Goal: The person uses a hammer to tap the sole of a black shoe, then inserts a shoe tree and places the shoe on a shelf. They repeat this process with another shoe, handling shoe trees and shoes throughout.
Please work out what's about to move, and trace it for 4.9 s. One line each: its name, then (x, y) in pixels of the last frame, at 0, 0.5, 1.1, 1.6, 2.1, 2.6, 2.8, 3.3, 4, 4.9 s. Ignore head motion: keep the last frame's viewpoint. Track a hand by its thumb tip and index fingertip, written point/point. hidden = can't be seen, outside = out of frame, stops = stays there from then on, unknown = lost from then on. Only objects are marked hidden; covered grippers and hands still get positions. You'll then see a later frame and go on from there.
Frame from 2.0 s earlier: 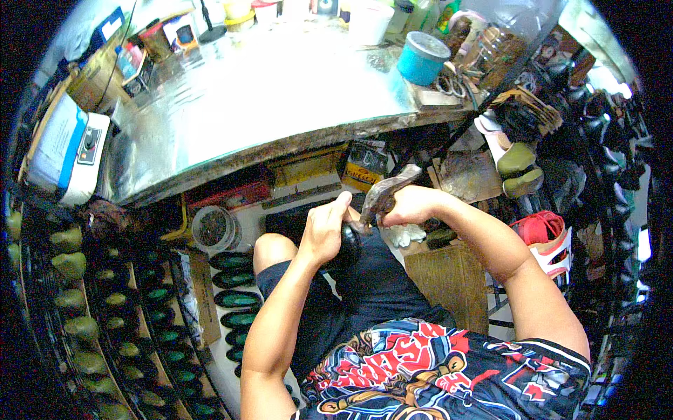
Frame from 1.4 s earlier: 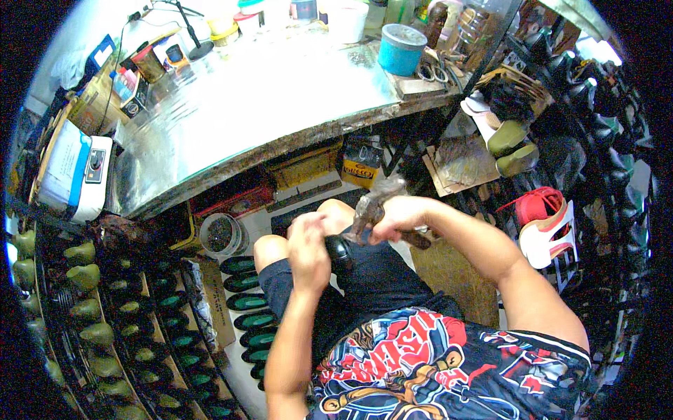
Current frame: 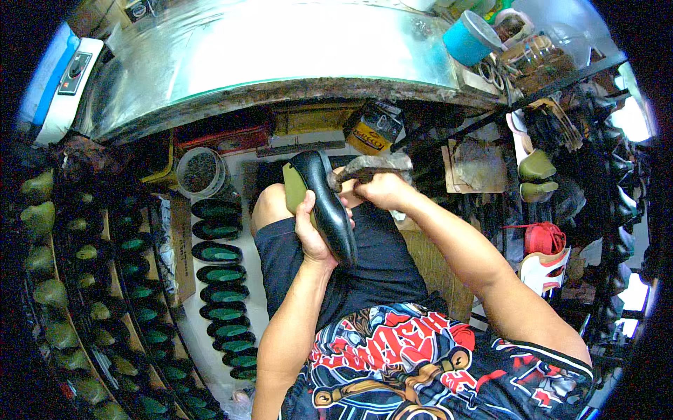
metal hammer with wooden handle: (368, 169) (388, 207) (438, 227) (553, 286) (353, 260) (347, 255) (439, 195) (364, 222) (390, 217) (428, 196)
black shoe on green last: (322, 208) (316, 206) (320, 204) (316, 193) (312, 185) (314, 186) (303, 189) (294, 195) (304, 197) (287, 211)
left hand: (303, 190)/(336, 194) (296, 192)/(329, 191) (310, 237)/(297, 196) (297, 224)/(285, 196) (292, 221)/(282, 194) (288, 222)/(281, 198) (288, 222)/(281, 199) (289, 220)/(281, 201) (286, 222)/(279, 200) (271, 237)/(255, 210)
right hand: (360, 199)/(362, 194) (369, 231)/(363, 225) (405, 246)/(410, 254) (414, 295)/(388, 249) (330, 257)/(333, 231) (332, 247)/(340, 226) (377, 224)/(366, 214) (341, 229)/(345, 199) (365, 231)/(370, 207) (391, 226)/(390, 211)

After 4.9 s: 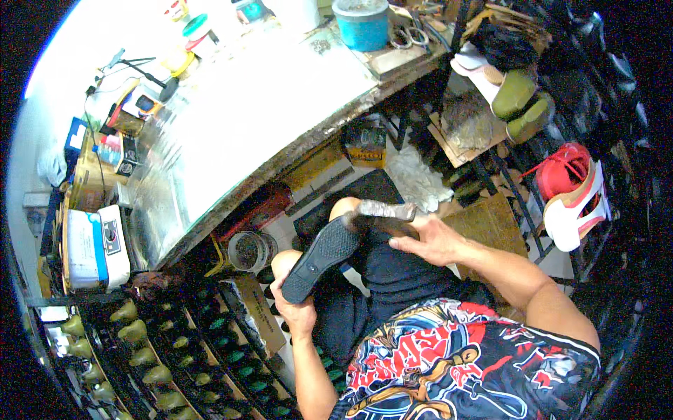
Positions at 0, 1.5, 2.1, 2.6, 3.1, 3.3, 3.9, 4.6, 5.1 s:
metal hammer with wooden handle: (385, 216) (374, 212) (423, 166) (475, 138) (468, 131) stops
black shoe on green last: (322, 257) (328, 258) (344, 269) (353, 261) (252, 123) (256, 112) stops
black shoe on green last: hidden hidden hidden hidden hidden hidden (49, 270) (45, 274) (280, 249)
left hand: (309, 287)/(285, 274) (310, 287)/(292, 276) (346, 323)/(319, 301) (353, 314)/(330, 250) (256, 133)/(238, 116) (263, 101)/(245, 101) (43, 261)/(37, 261) (46, 293)/(39, 296) (281, 284)/(283, 264)
right hand: (393, 242)/(393, 225) (390, 238)/(399, 225) (431, 195)/(438, 181) (471, 149)/(482, 144) (406, 209)/(400, 203) (366, 258)/(361, 253) (388, 226)/(384, 223) (370, 225)/(369, 222) (294, 290)/(289, 231)

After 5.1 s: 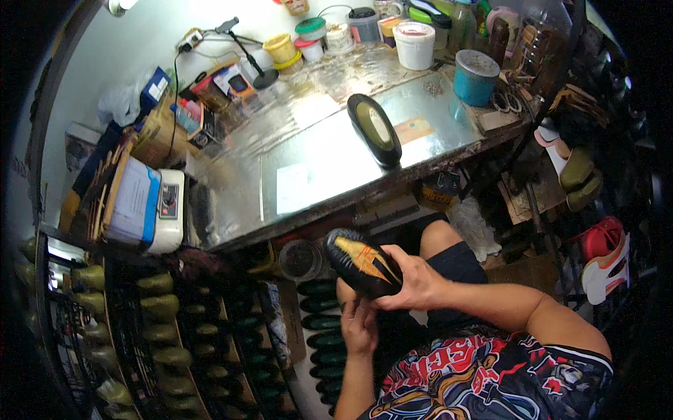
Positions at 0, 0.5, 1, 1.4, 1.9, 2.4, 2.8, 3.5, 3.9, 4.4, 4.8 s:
black shoe on green last: (363, 264) (383, 295) (395, 290) (393, 290) (373, 274) (384, 294) (388, 297) (388, 298) (387, 299) (381, 290) (386, 296)
black rubber sole: hidden hidden hidden hidden (245, 157) (403, 276) (391, 298) (390, 298) (387, 299) (382, 289) (387, 296)
left hand: (352, 297)/(354, 279) (338, 309)/(344, 295) (103, 207)/(99, 196) (103, 176)/(93, 191) (210, 163)/(179, 129) (329, 312)/(344, 296) (348, 313)/(364, 291) (364, 314)/(367, 296) (359, 310)/(364, 296) (355, 301)/(361, 288) (368, 311)/(359, 296)
right hand: (375, 304)/(379, 249) (412, 296)/(384, 260) (432, 263)/(427, 241) (434, 254)/(428, 240) (396, 260)/(391, 211) (426, 294)/(404, 269) (416, 306)/(390, 299) (412, 304)/(386, 299) (412, 308)/(383, 300) (407, 299)/(380, 288) (410, 307)/(381, 296)

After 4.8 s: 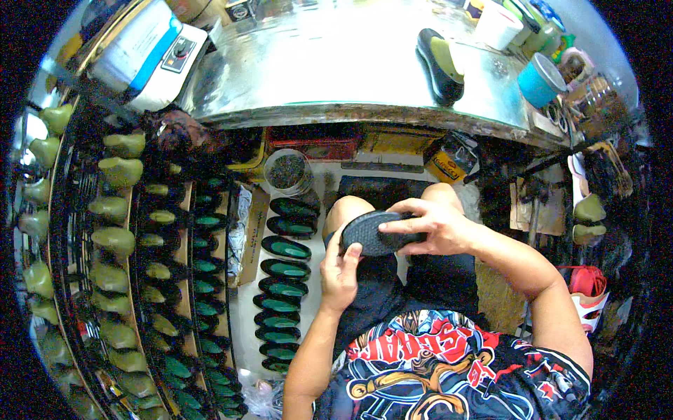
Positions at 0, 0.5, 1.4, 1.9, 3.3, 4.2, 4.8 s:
black shoe on green last: (381, 233) (374, 252) (388, 250) (386, 254) (404, 227) (416, 248) (391, 254)
black rubber sole: (382, 233) (377, 257) (387, 264) (385, 266) (405, 224) (422, 255) (395, 267)
left hand: (355, 243)/(348, 224) (365, 261)/(354, 248) (375, 259)/(371, 246) (368, 258)/(366, 249) (406, 241)/(402, 209) (412, 270)/(418, 233) (351, 274)/(347, 252)
right hand: (402, 255)/(379, 229) (406, 268)/(381, 256) (412, 274)/(391, 258) (417, 275)/(391, 257) (413, 245)/(403, 210) (428, 252)/(420, 230) (434, 252)/(427, 235)

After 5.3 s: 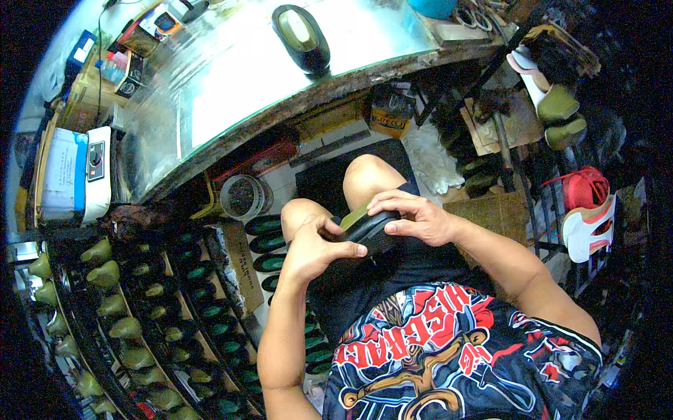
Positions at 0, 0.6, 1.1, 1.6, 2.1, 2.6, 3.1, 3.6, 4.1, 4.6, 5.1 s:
metal hammer with wooden handle: (498, 124) (498, 124) (498, 124) (498, 124) (498, 124) (498, 124) (498, 124) (498, 124) (498, 124) (497, 126) (492, 142)
black shoe on green last: (360, 239) (331, 235) (349, 213) (345, 217) (353, 205) (350, 204) (358, 205) (369, 201) (367, 206) (347, 233) (359, 237)
black rubber sole: (369, 250) (339, 246) (357, 217) (349, 222) (358, 209) (359, 212) (366, 213) (377, 207) (373, 212) (358, 242) (368, 238)
left hand: (361, 252)/(340, 237) (367, 252)/(290, 201) (348, 250)/(314, 224) (332, 238)/(316, 227) (355, 233)/(329, 194) (348, 220)/(334, 195) (358, 225)/(340, 196) (371, 210)/(363, 189) (379, 212)/(361, 202) (341, 282)/(318, 236) (335, 187)/(336, 195)
right hand: (388, 230)/(373, 215) (370, 272)/(312, 212) (348, 246)/(335, 226) (363, 240)/(339, 203) (380, 227)/(355, 178) (360, 211)/(366, 187) (375, 208)/(365, 161) (381, 204)/(377, 179) (384, 204)/(377, 189) (486, 139)/(497, 133) (477, 155)/(480, 157)

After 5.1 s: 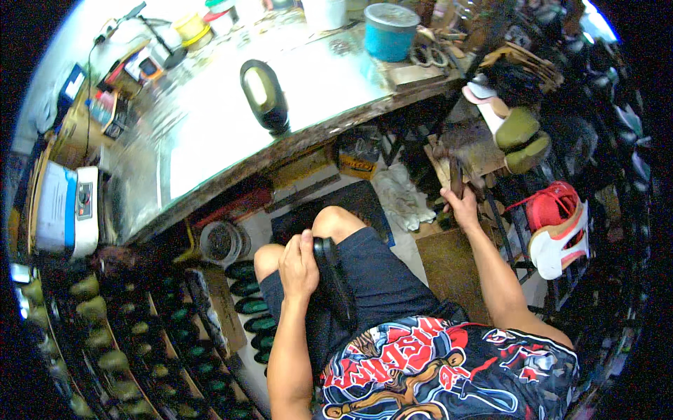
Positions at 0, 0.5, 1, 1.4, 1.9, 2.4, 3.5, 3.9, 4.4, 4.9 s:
metal hammer with wooden handle: (454, 174) (370, 258) (363, 237) (358, 219) (369, 250) (380, 254) (383, 243) (394, 274) (372, 272) (343, 232)
black shoe on green last: (331, 278) (339, 280) (337, 278) (328, 276) (328, 286) (326, 286) (330, 279) (342, 285) (341, 282) (353, 291)
black rubber sole: (341, 278) (348, 279) (346, 278) (337, 276) (341, 286) (343, 286) (342, 274) (354, 282) (353, 278) (367, 283)
left hand: (306, 233)/(308, 240) (312, 230)/(317, 235) (312, 232)/(316, 242) (304, 238)/(308, 239) (308, 280)/(314, 271) (292, 299)/(335, 282) (318, 294)/(324, 251) (302, 229)/(325, 240) (299, 228)/(322, 241) (308, 232)/(330, 233)
right hand: (443, 188)/(446, 190) (369, 258)/(375, 249) (366, 246)/(371, 240) (367, 250)/(368, 243) (373, 270)/(376, 264) (380, 285)/(380, 275) (400, 262)/(413, 253) (397, 277)/(400, 270) (372, 262)/(381, 262) (355, 239)/(355, 229)

